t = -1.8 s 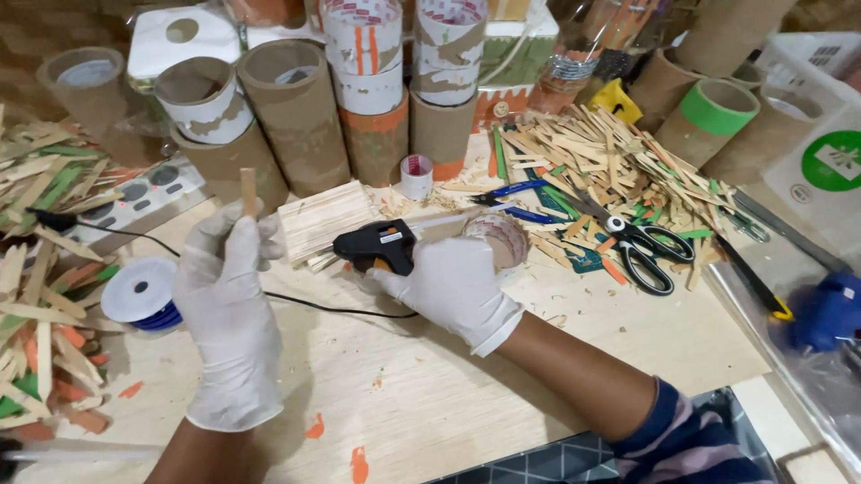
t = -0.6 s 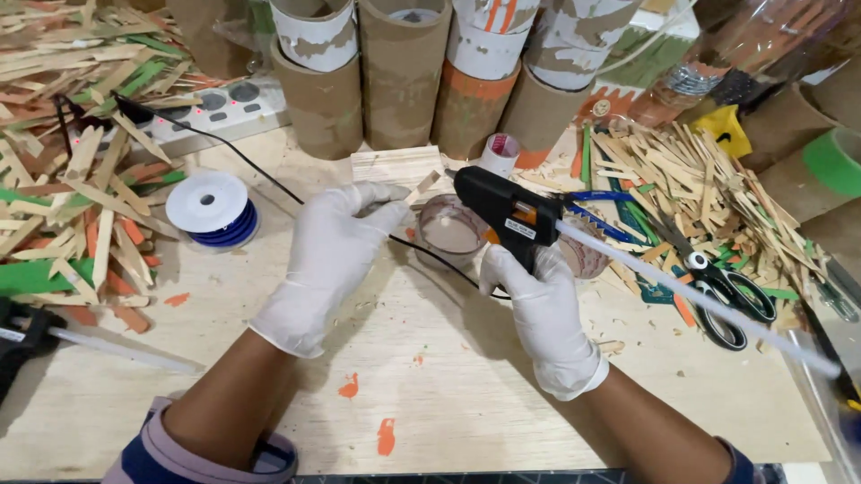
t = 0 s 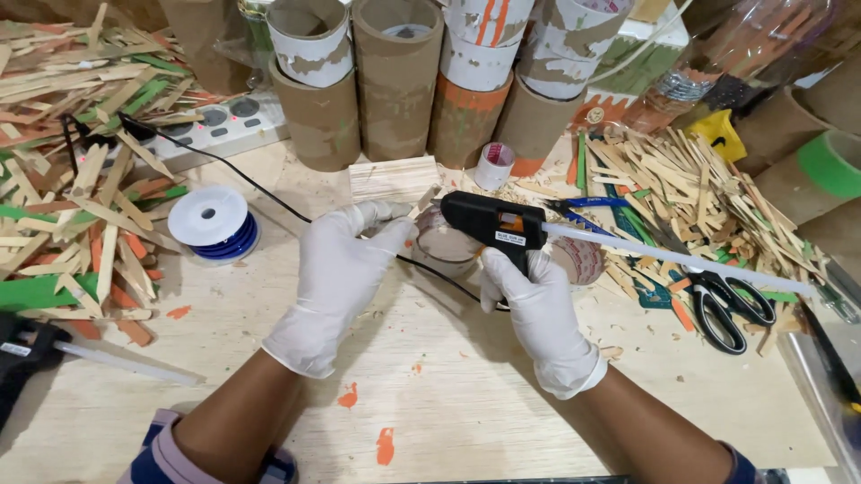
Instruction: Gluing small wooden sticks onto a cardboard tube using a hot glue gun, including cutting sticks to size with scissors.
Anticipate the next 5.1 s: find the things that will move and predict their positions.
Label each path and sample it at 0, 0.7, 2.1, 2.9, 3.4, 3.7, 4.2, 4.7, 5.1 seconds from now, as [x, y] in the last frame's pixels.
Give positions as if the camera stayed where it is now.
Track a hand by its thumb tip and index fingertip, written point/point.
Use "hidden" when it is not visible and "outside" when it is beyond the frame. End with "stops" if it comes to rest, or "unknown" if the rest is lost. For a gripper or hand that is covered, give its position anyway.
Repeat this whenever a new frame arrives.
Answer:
small black hot glue gun: [498, 226] [494, 228] [470, 230] [443, 229] [441, 231] [451, 233] stops
short green-painted wooden stick: [421, 204] [424, 212] [387, 176] [403, 178] [412, 191] [454, 229] [586, 329] [679, 327] [672, 296]
left hand: [413, 227]/[413, 213] [417, 228]/[416, 214] [379, 200]/[375, 183] [395, 210]/[389, 194] [404, 220]/[399, 202] [443, 245]/[444, 233] [539, 330]/[538, 329] [677, 378]/[653, 309] [590, 327]/[594, 335]
right hand: [484, 254]/[492, 279] [484, 256]/[491, 275] [485, 253]/[474, 251] [447, 247]/[461, 253] [455, 240]/[483, 250] [501, 252]/[507, 233] [637, 329]/[652, 334] [717, 348]/[716, 345] [703, 321]/[701, 323]

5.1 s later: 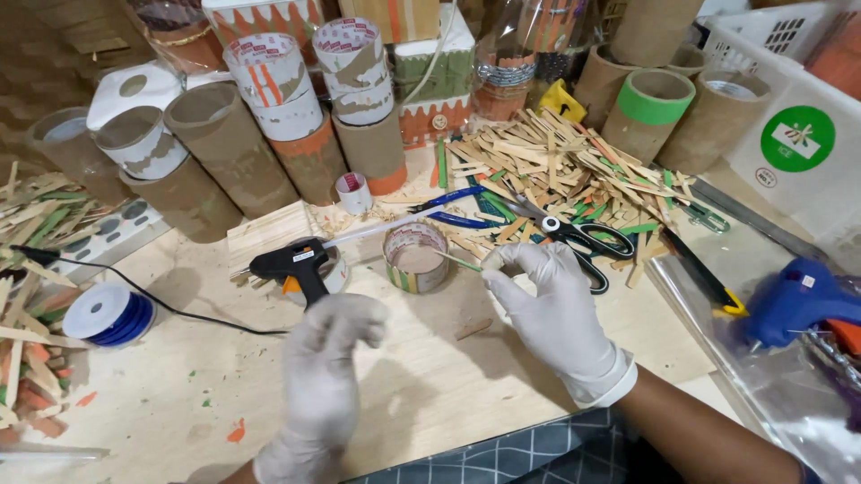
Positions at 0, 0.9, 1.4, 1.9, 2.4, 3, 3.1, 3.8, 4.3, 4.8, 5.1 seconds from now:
short green-painted wooden stick: [459, 261] [497, 241] [457, 291] [459, 297] [461, 298] [463, 306] stops
short cardboard tube covered with green and plain sticks: [416, 257] [428, 248] [440, 271] [445, 279] [449, 281] stops
left hand: [359, 307]/[375, 313] [441, 282]/[438, 272] [458, 299]/[458, 283] [464, 306]/[464, 279] [467, 312]/[466, 295] [455, 303]/[465, 301] [456, 304]/[464, 298] [454, 306]/[464, 295] [455, 308]/[466, 295] [455, 313]/[465, 292] [454, 307]/[461, 287]
right hand: [491, 274]/[489, 277] [510, 256]/[510, 253] [484, 292]/[483, 292] [484, 301]/[484, 298] [485, 304]/[484, 302] [478, 311]/[481, 307] [477, 311]/[482, 307] [478, 307]/[483, 301] [478, 312]/[481, 306] stops

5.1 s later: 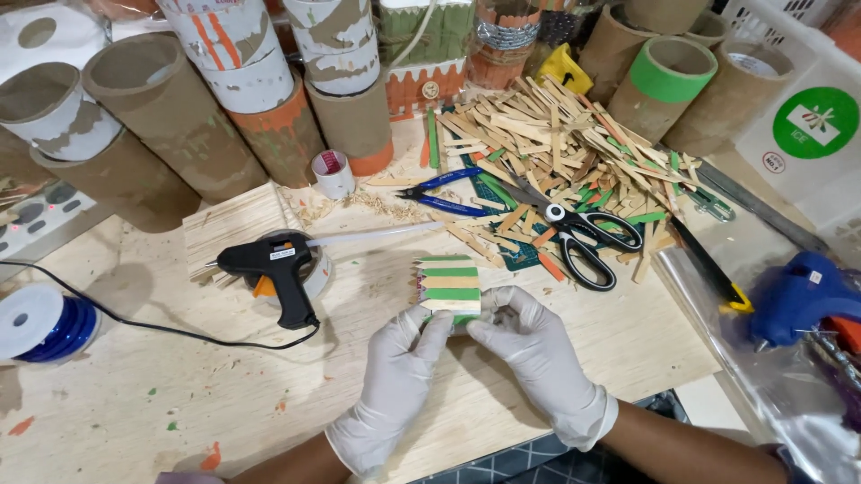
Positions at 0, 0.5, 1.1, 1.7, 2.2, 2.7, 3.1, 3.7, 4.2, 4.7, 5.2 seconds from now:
short green-painted wooden stick: [461, 319] [459, 315] [457, 316] [453, 301] [455, 303] [457, 306] [428, 288] hidden hidden hidden hidden
short green-painted wooden stick: hidden hidden hidden hidden hidden hidden [463, 335] [462, 329] [456, 310] [309, 328] [190, 274]
short cardboard tube covered with green and plain sticks: [448, 290] [451, 289] [451, 290] [447, 288] [444, 291] [446, 293] [413, 266] [407, 259] [392, 258] stops
left hand: [449, 316]/[456, 291] [447, 316]/[463, 293] [447, 318]/[460, 297] [454, 325]/[453, 320] [452, 324]/[452, 313] [450, 330]/[461, 317] [403, 309]/[406, 298] [423, 292]/[410, 259] [331, 300]/[325, 289] [281, 332]/[294, 341] [182, 308]/[195, 303]
right hand: [472, 324]/[478, 310] [475, 318]/[480, 310] [472, 324]/[475, 319] [473, 316]/[475, 318] [471, 322]/[477, 312] [469, 324]/[472, 318] [475, 324]/[479, 301] [485, 328]/[491, 319] [480, 319]/[480, 311] [351, 307]/[329, 319] [212, 284]/[149, 275]

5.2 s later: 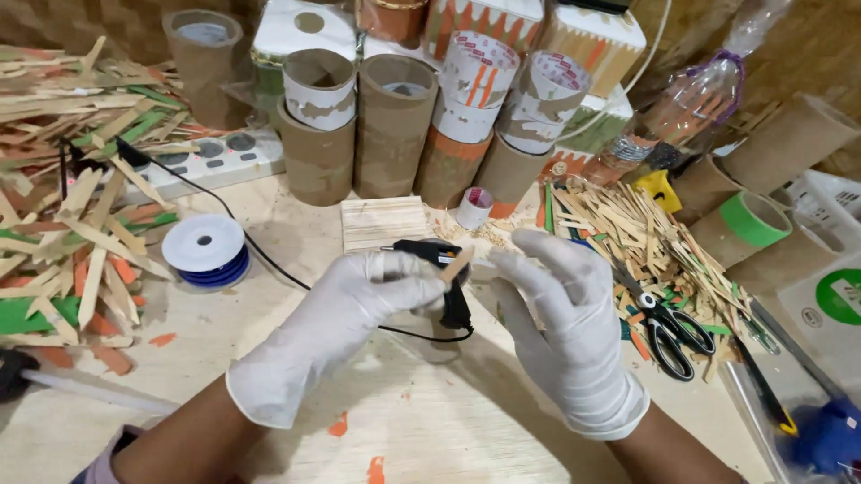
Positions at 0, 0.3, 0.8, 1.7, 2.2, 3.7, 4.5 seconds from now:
small black hot glue gun: [437, 261] [430, 262] [432, 265] [478, 238] [462, 250] [462, 255] [434, 256]
short green-painted wooden stick: [456, 265] [373, 204] [396, 213] [395, 227] [393, 232] [398, 236] [380, 208]
left hand: [438, 291]/[442, 289] [382, 231]/[378, 217] [390, 232]/[378, 210] [378, 247]/[351, 207] [384, 247]/[357, 210] [388, 255]/[365, 208] [370, 231]/[336, 187]
right hand: [493, 280]/[491, 259] [451, 296]/[476, 290] [433, 299]/[443, 310] [468, 280]/[467, 285] [457, 293]/[452, 304] [457, 295]/[448, 284] [451, 274]/[448, 284]

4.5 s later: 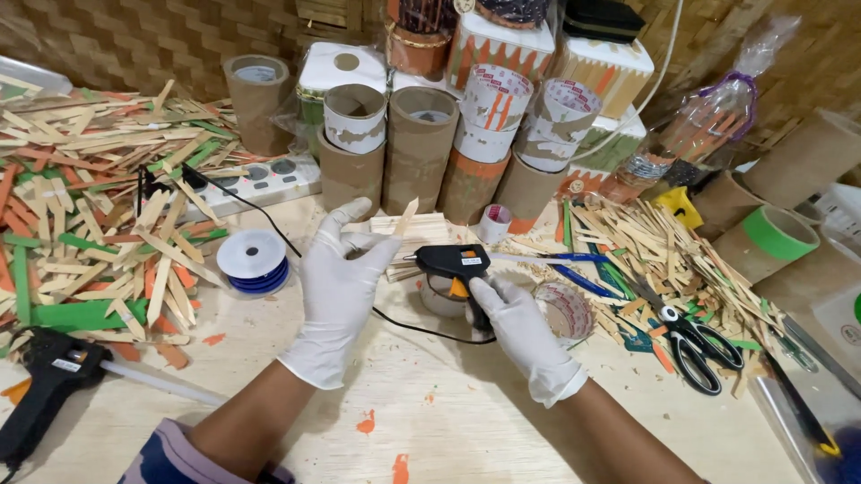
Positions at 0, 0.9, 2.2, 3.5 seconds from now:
short green-painted wooden stick: [405, 219] [493, 311] [615, 374] [616, 385]
short cardboard tube covered with green and plain sticks: [562, 313] [562, 313] [600, 362] [590, 367]
left hand: [396, 240]/[366, 201] [481, 325]/[468, 270] [619, 387]/[613, 380] [607, 383]/[604, 385]
right hand: [470, 282]/[468, 293] [496, 338]/[496, 315] [650, 397]/[648, 378] [635, 401]/[640, 384]

